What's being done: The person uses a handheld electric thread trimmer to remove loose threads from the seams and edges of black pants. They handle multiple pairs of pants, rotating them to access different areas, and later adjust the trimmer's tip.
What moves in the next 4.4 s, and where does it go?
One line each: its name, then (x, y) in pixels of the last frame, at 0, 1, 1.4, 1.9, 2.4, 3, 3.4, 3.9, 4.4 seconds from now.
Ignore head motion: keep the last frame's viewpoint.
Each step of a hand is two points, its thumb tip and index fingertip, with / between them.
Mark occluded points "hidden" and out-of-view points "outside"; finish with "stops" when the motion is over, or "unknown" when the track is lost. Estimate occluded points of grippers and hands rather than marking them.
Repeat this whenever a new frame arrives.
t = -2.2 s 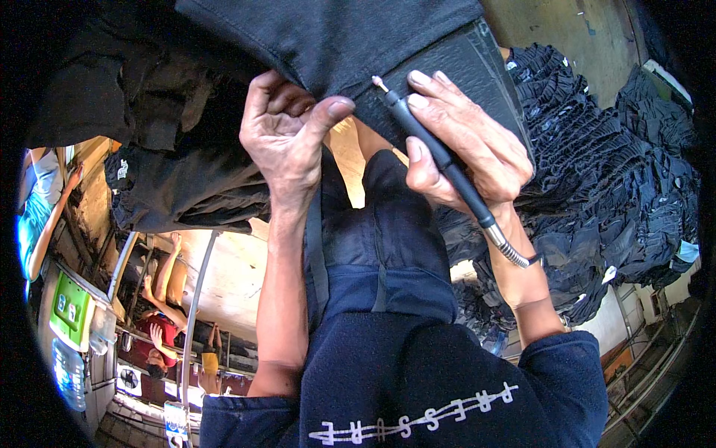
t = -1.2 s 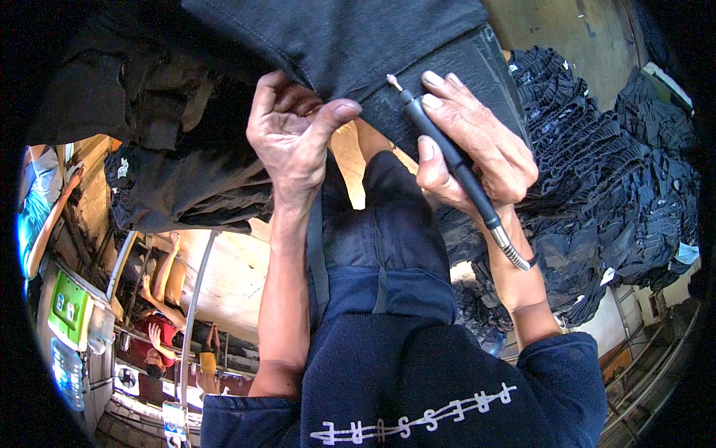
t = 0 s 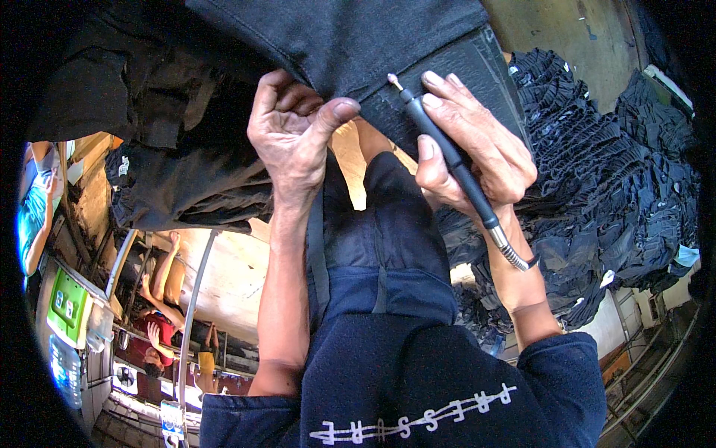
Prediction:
black pen-shaped electric trimmer: (452, 158) (432, 168) (460, 151) (470, 153) (454, 156) (473, 146) (483, 140) (498, 127) (482, 140)
black pants: (341, 39) (342, 38) (342, 38) (343, 29) (339, 32) (334, 33) (330, 28) stops
left hand: (357, 105)/(302, 73) (349, 103)/(321, 97) (345, 105)/(319, 105) (332, 92)/(319, 95) (331, 93)/(313, 90) (327, 99)/(313, 74) (324, 101)/(312, 77) stops
right hand: (436, 133)/(431, 95) (409, 145)/(404, 115) (444, 126)/(446, 87) (443, 124)/(447, 93) (428, 131)/(429, 96) (454, 117)/(456, 83) (467, 111)/(469, 75) (477, 98)/(492, 65) (456, 108)/(467, 77)

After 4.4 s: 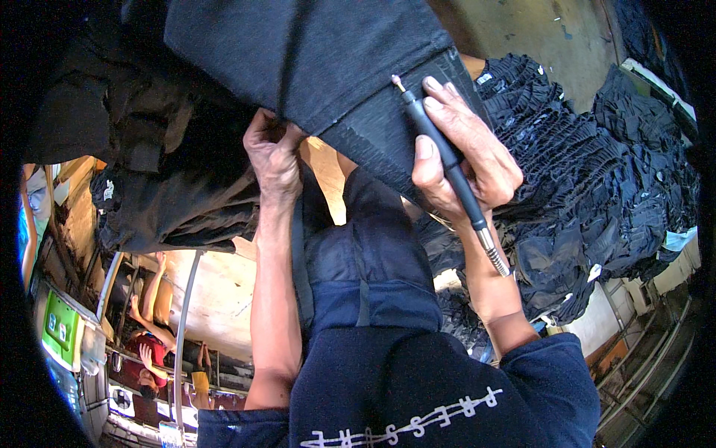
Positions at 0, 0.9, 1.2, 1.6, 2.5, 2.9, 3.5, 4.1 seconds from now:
black pen-shaped electric trimmer: (447, 160) (426, 173) (441, 165) (451, 155) (420, 174) (432, 169) (533, 155) (506, 120)
black pants: (300, 54) (299, 55) (301, 55) (302, 56) (309, 57) (309, 57) (301, 42) (312, 18)
left hand: (299, 127)/(282, 103) (298, 125)/(285, 101) (298, 125)/(283, 100) (299, 126)/(282, 101) (305, 116)/(288, 116) (305, 120)/(289, 107) (241, 156)/(257, 103) (138, 24)/(102, 29)
right hand: (421, 130)/(430, 99) (400, 147)/(399, 116) (415, 135)/(420, 105) (432, 129)/(437, 94) (395, 153)/(393, 125) (405, 141)/(409, 111) (549, 115)/(523, 80) (472, 86)/(490, 72)

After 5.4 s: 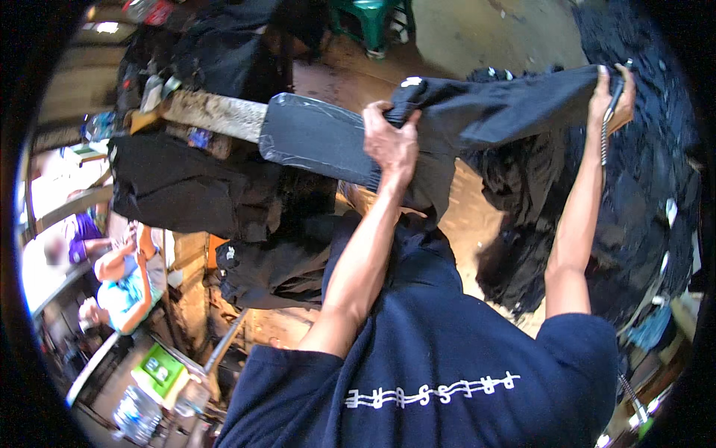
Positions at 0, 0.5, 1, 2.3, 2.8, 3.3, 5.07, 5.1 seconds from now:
black pen-shaped electric trimmer: (614, 101) (417, 155) (417, 158) (317, 153) (319, 150) (320, 148) (325, 140) (325, 140)
black pants: (470, 118) (346, 145) (339, 138) (304, 127) stops
left hand: (416, 114)/(386, 107) (347, 141)/(309, 119) (319, 143)/(292, 134) (300, 158)/(270, 136) (302, 154)/(267, 137) (302, 153)/(267, 137) (305, 157)/(278, 138) (305, 157)/(275, 139)
right hand: (604, 65)/(615, 63) (389, 165)/(396, 139) (395, 147)/(397, 138) (309, 154)/(301, 142) (311, 151)/(303, 139) (312, 148)/(304, 136) (318, 136)/(309, 125) (319, 137)/(309, 125)

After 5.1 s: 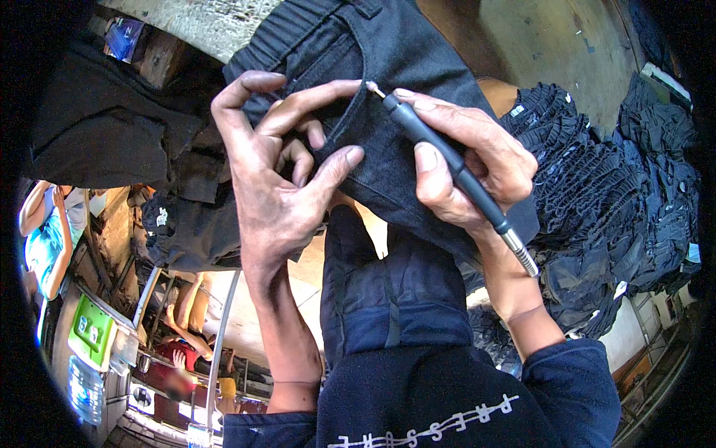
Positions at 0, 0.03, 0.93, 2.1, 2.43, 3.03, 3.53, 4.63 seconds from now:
black pen-shaped electric trimmer: (452, 165) (452, 164) (455, 147) (444, 172) (447, 165) (539, 193) (495, 226) (455, 155)
black pants: (397, 73) (397, 72) (380, 109) (394, 84) (406, 80) (439, 136) (448, 146) (370, 76)
left hand: (361, 150)/(308, 78) (361, 151)/(301, 79) (362, 144)/(292, 72) (352, 138)/(268, 69) (354, 138)/(265, 71) (359, 123)/(206, 51) (394, 100)/(329, 37) (411, 93)/(429, 28)
right hand: (428, 135)/(423, 98) (429, 136)/(424, 99) (422, 123)/(428, 82) (415, 152)/(407, 117) (420, 142)/(411, 108) (535, 161)/(528, 149) (466, 215)/(500, 200) (398, 149)/(452, 112)

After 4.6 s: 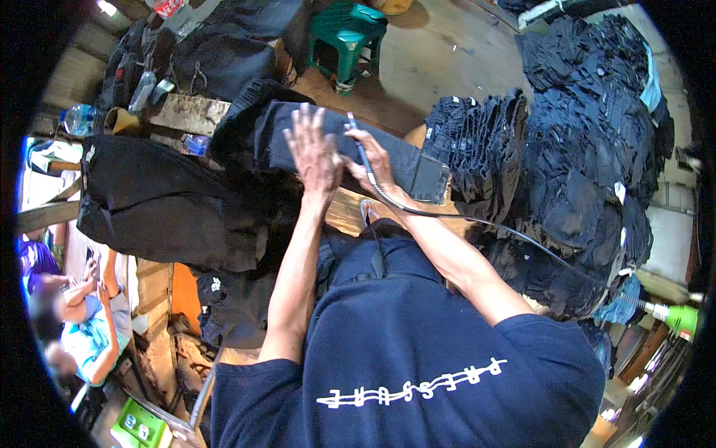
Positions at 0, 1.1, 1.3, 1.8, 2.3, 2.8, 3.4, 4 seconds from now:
black pen-shaped electric trimmer: (361, 151) (402, 130) (410, 163) (404, 139) (407, 134) (409, 190) stops
black pants: (313, 137) (329, 160) (331, 166) (337, 161) (344, 165) (354, 167) stops
left hand: (331, 137)/(321, 111) (372, 189)/(347, 181) (369, 191)/(351, 189) (373, 180)/(354, 182) (373, 191)/(345, 187) stops
right hand: (338, 161)/(348, 135) (374, 129)/(378, 118) (388, 160)/(383, 151) (374, 143)/(381, 127) (382, 138)/(385, 124) (399, 190)/(391, 179) stops

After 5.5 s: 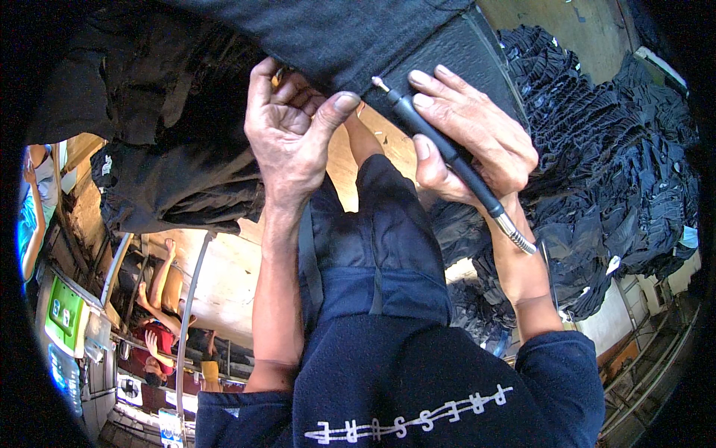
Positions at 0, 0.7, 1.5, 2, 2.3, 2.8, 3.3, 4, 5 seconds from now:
black pen-shaped electric trimmer: (444, 149) (450, 146) (491, 120) (442, 151) (447, 148) (458, 138) (468, 137) (449, 149) (502, 122)
black pants: (341, 34) (334, 33) (330, 31) (333, 30) (335, 32) (336, 31) (334, 32) (339, 31) (320, 27)
left hand: (353, 95)/(293, 53) (351, 94)/(303, 59) (339, 89)/(319, 82) (346, 87)/(326, 77) (344, 85)/(325, 76) (347, 87)/(325, 74) (342, 85)/(325, 75) (344, 78)/(329, 61) (328, 95)/(322, 73)
right hand: (423, 126)/(420, 101) (425, 124)/(428, 96) (468, 101)/(473, 63) (421, 134)/(415, 104) (427, 129)/(423, 98) (436, 117)/(438, 89) (443, 113)/(448, 84) (426, 131)/(425, 100) (492, 102)/(502, 57)

